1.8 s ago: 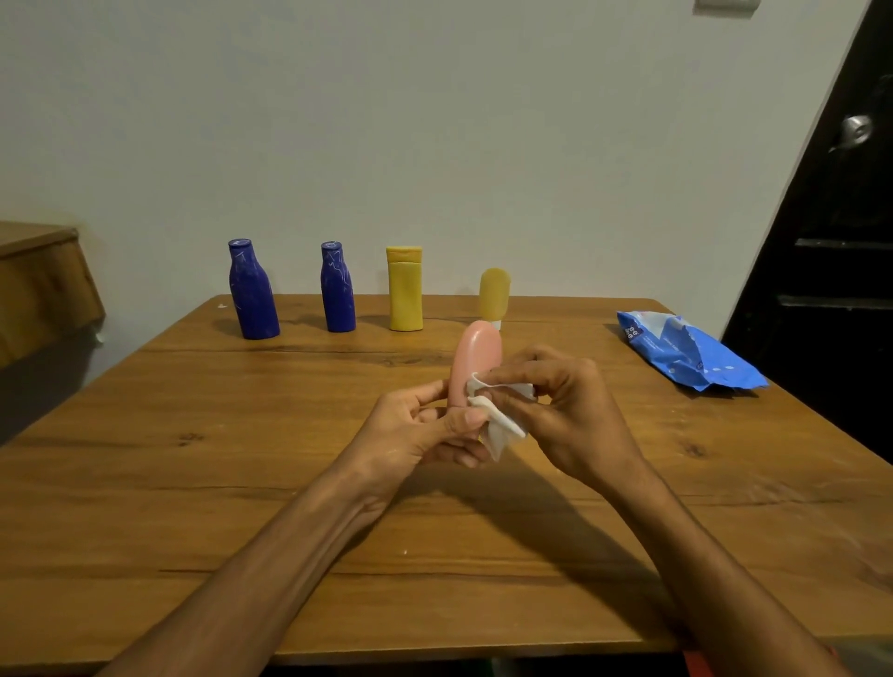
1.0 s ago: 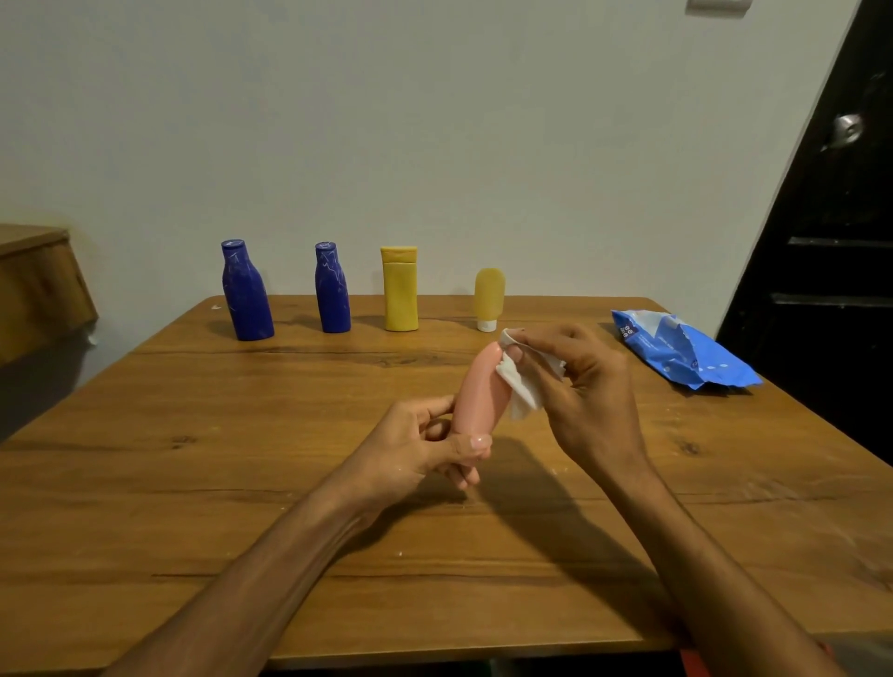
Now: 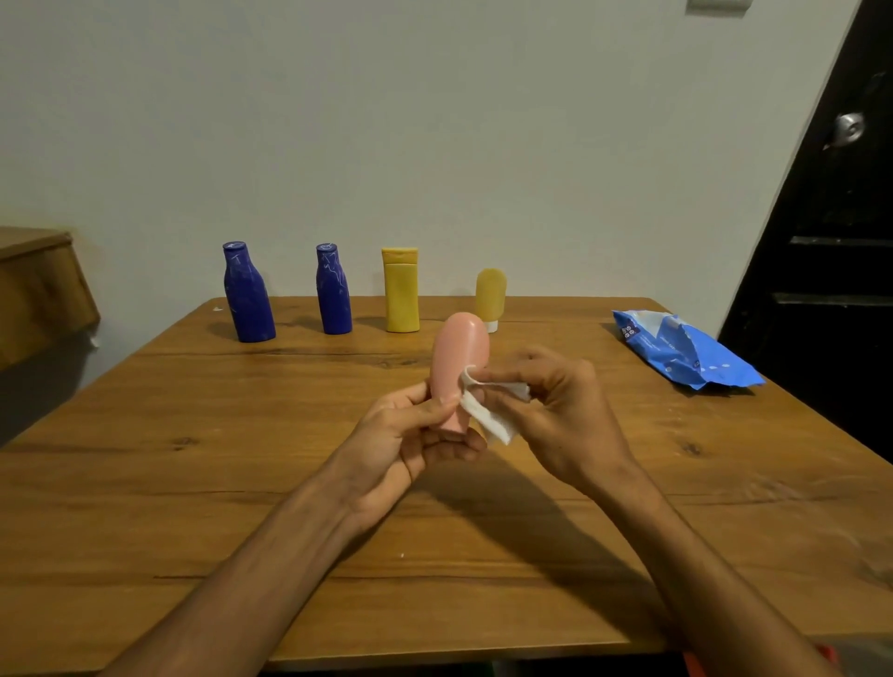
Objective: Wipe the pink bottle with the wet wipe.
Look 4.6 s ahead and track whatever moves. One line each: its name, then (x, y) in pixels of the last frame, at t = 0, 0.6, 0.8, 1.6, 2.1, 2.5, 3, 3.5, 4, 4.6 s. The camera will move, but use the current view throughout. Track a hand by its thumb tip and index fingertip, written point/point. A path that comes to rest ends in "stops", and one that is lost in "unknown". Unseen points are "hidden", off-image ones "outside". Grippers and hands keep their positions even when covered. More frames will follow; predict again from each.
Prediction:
pink bottle: (455, 368) (458, 364) (458, 364) (478, 397) (470, 368) (436, 345) (439, 339) (437, 338) (436, 343) (436, 346)
white wet wipe: (488, 408) (496, 395) (491, 402) (517, 383) (474, 418) (496, 397) (472, 419) (478, 409) (476, 421) (480, 418)
left hand: (459, 404)/(480, 390) (463, 399)/(483, 387) (465, 405)/(482, 389) (487, 433)/(485, 378) (467, 415)/(468, 368) (437, 371)/(453, 357) (441, 375)/(453, 358) (440, 373)/(444, 347) (450, 384)/(455, 355) (446, 375)/(471, 359)
right hand: (480, 389)/(468, 367) (489, 375)/(484, 348) (484, 374)/(477, 351) (513, 351)/(507, 327) (462, 409)/(453, 386) (488, 370)/(484, 344) (463, 388)/(462, 369) (471, 378)/(471, 362) (464, 386)/(463, 366) (469, 385)/(466, 368)

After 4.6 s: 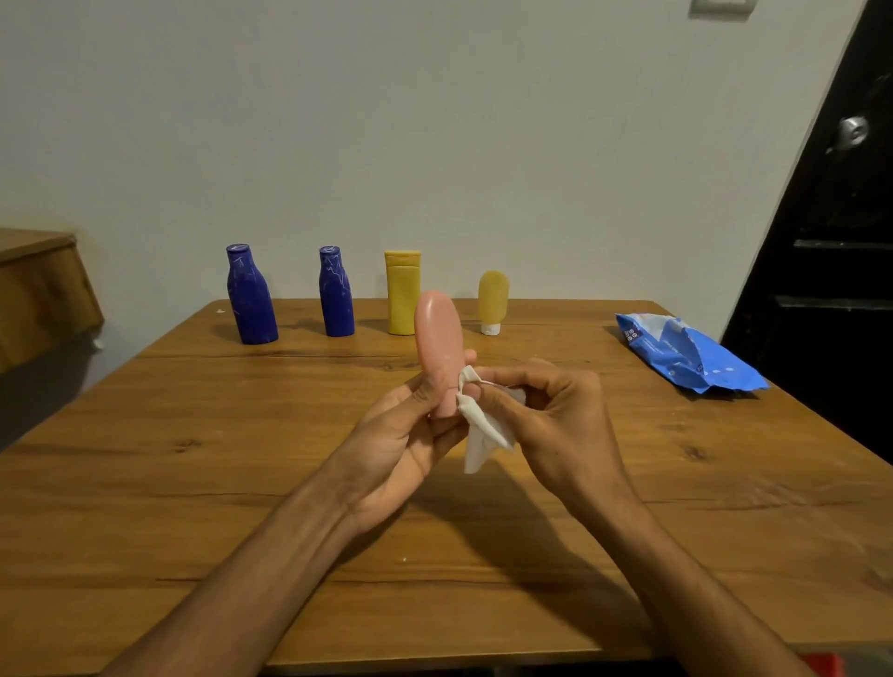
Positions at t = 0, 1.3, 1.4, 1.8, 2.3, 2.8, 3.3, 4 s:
pink bottle: (440, 349) (448, 355) (440, 357) (438, 363) (427, 375) stops
white wet wipe: (483, 422) (490, 414) (487, 418) (482, 416) (471, 417) (464, 421) (466, 430) (483, 412)
left hand: (449, 379)/(473, 362) (448, 372)/(474, 379) (440, 373)/(465, 376) (442, 376)/(466, 374) (421, 365)/(436, 360) (433, 378)/(445, 382) (438, 384)/(448, 390) (430, 373)/(438, 378)
right hand: (472, 388)/(469, 371) (479, 379)/(473, 365) (479, 382)/(471, 369) (474, 382)/(469, 366) (463, 394)/(461, 366) (460, 404)/(461, 384) (462, 412)/(460, 394) (481, 388)/(482, 366)

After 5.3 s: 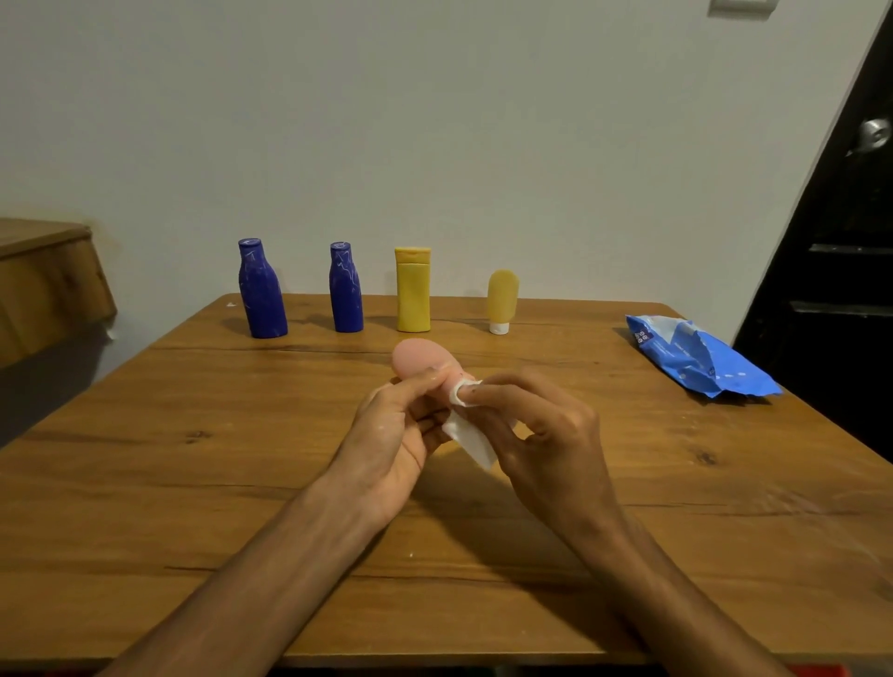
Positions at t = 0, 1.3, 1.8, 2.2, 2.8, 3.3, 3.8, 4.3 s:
pink bottle: (427, 366) (456, 341) (470, 340) (469, 342) (483, 348) (496, 379) (471, 347) (473, 318)
white wet wipe: (469, 430) (484, 417) (493, 406) (502, 398) (499, 388) (532, 374) (497, 408) (524, 411)
left hand: (448, 375)/(449, 376) (466, 381)/(460, 350) (459, 370)/(491, 365) (474, 387)/(484, 368) (498, 417)/(488, 375) (510, 439)/(496, 373) (487, 404)/(442, 336) (496, 376)/(455, 328)
right hand: (465, 409)/(465, 385) (479, 390)/(479, 367) (492, 380)/(492, 352) (498, 374)/(496, 349) (502, 379)/(502, 351) (536, 353)/(536, 325) (492, 388)/(484, 361) (523, 381)/(515, 363)

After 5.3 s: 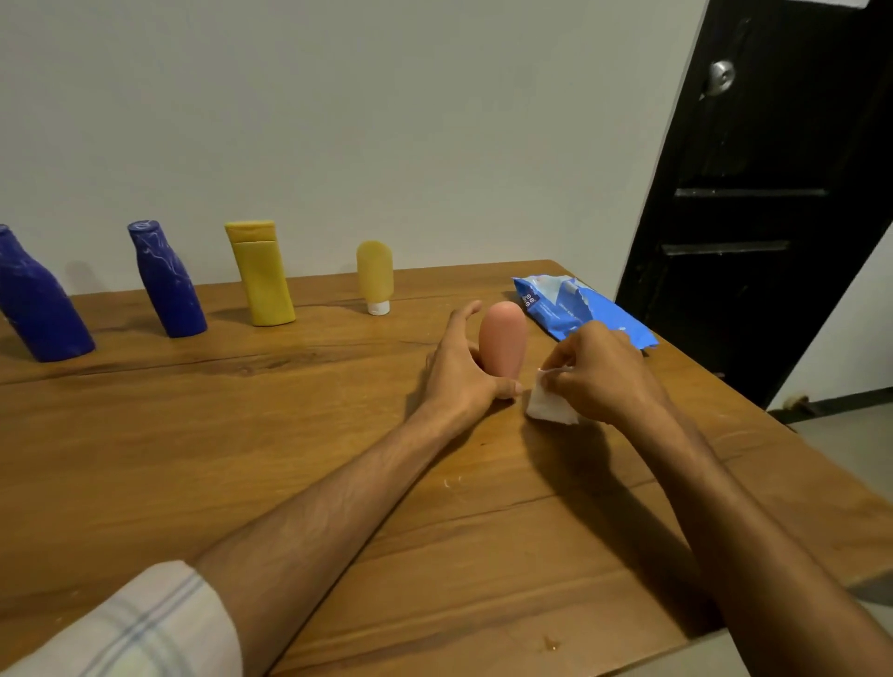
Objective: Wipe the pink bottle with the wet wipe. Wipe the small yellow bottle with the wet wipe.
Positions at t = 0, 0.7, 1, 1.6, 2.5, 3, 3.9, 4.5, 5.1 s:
white wet wipe: (550, 402) (490, 408) (399, 353) (389, 314) (341, 318) (301, 405) (290, 439) (292, 451) (298, 444)
small yellow bottle with white cap: (375, 276) (375, 276) (375, 276) (375, 275) (281, 268) (215, 357) (219, 387) (253, 389) (273, 400)
left hand: (524, 393)/(481, 303) (475, 380)/(437, 294) (385, 332)/(369, 305) (404, 299)/(348, 258) (322, 321)/(251, 267) (266, 444)/(241, 368) (265, 466)/(246, 401) (282, 468)/(264, 433) (300, 478)/(276, 427)
right hand: (545, 367)/(544, 364) (478, 371)/(486, 367) (406, 322)/(399, 332) (400, 293)/(400, 292) (343, 281)/(340, 259) (291, 376)/(293, 343) (274, 410)/(270, 378) (262, 430)/(255, 398) (279, 411)/(278, 374)

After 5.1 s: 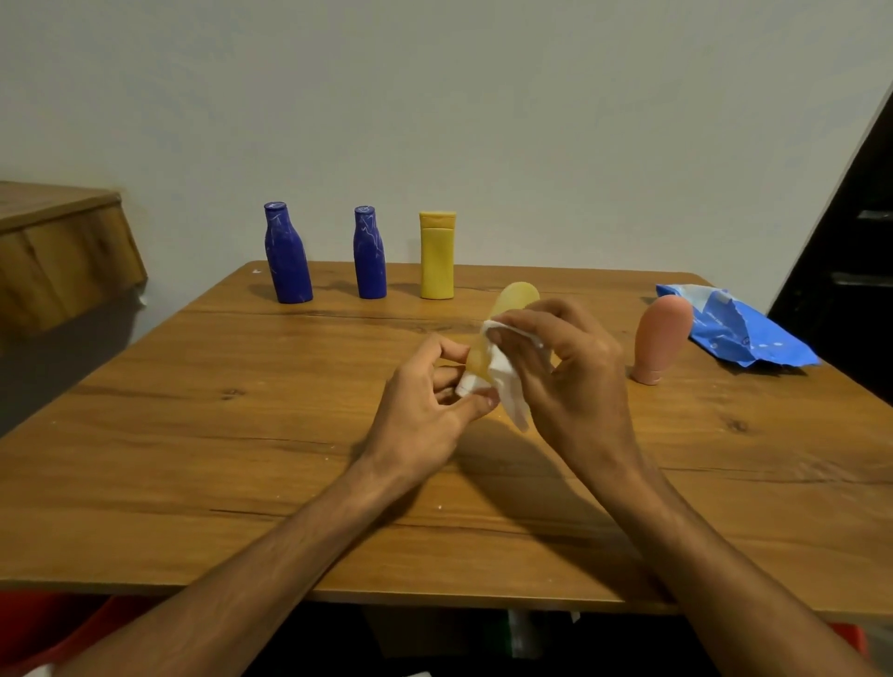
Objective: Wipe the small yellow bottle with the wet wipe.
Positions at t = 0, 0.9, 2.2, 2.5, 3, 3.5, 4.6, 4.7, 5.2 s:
white wet wipe: (504, 368) (485, 354) (513, 335) (516, 331) (504, 345) (515, 333) (505, 324) (486, 336) (515, 312)
small yellow bottle with white cap: (494, 332) (471, 303) (479, 318) (481, 320) (471, 320) (487, 330) (494, 345) (493, 336) (500, 350)
left hand: (495, 397)/(481, 357) (475, 365)/(463, 336) (483, 365)/(469, 341) (484, 365)/(471, 341) (477, 362)/(474, 346) (494, 378)/(478, 350) (503, 392)/(481, 357) stops
right hand: (495, 341)/(497, 315) (489, 334)/(500, 301) (510, 332)/(506, 302) (510, 327)/(512, 295) (502, 337)/(501, 307) (508, 331)/(511, 299) (504, 339)/(504, 307) (494, 351)/(491, 319) (515, 330)/(515, 296)

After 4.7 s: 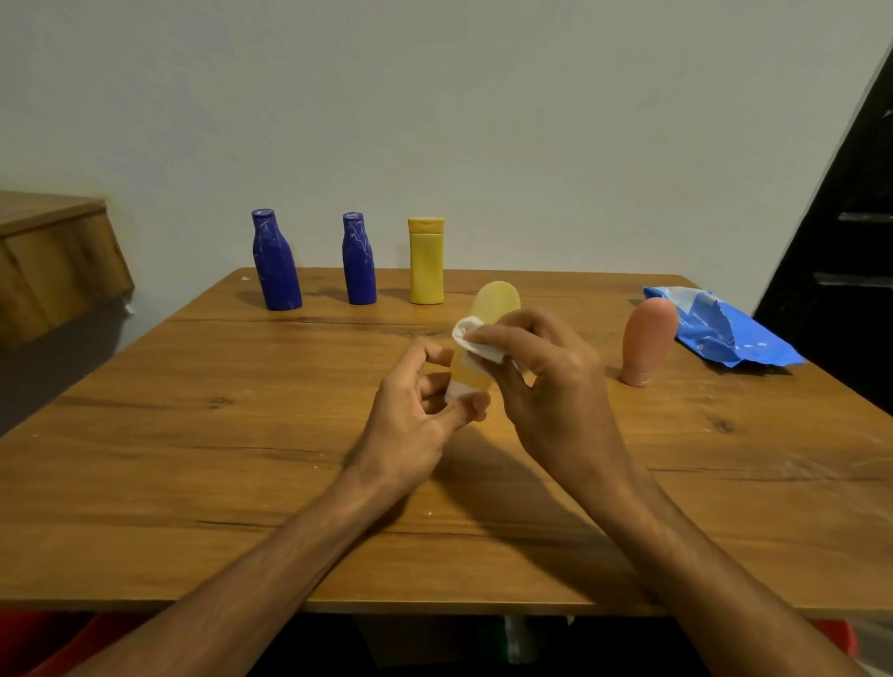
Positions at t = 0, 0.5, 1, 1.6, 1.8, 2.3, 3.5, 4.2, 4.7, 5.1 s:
white wet wipe: (474, 342) (502, 318) (500, 315) (530, 303) (515, 317) (499, 340) (512, 323) (519, 313) (478, 338) (520, 307)
small yellow bottle with white cap: (481, 342) (489, 355) (489, 356) (502, 350) (489, 343) (468, 324) (488, 345) (493, 353) (480, 350) (500, 358)
left hand: (489, 397)/(467, 361) (491, 401)/(472, 365) (492, 399)/(474, 365) (500, 403)/(478, 368) (489, 390)/(474, 363) (468, 371)/(467, 350) (489, 393)/(473, 368) (497, 409)/(468, 380) (485, 393)/(465, 364) (496, 408)/(478, 378)
right hand: (483, 357)/(478, 325) (502, 335)/(502, 302) (507, 333)/(501, 298) (536, 313)/(535, 276) (516, 324)/(511, 291) (492, 338)/(484, 307) (506, 332)/(502, 297) (517, 318)/(511, 284) (489, 359)/(477, 328) (526, 313)/(515, 283)

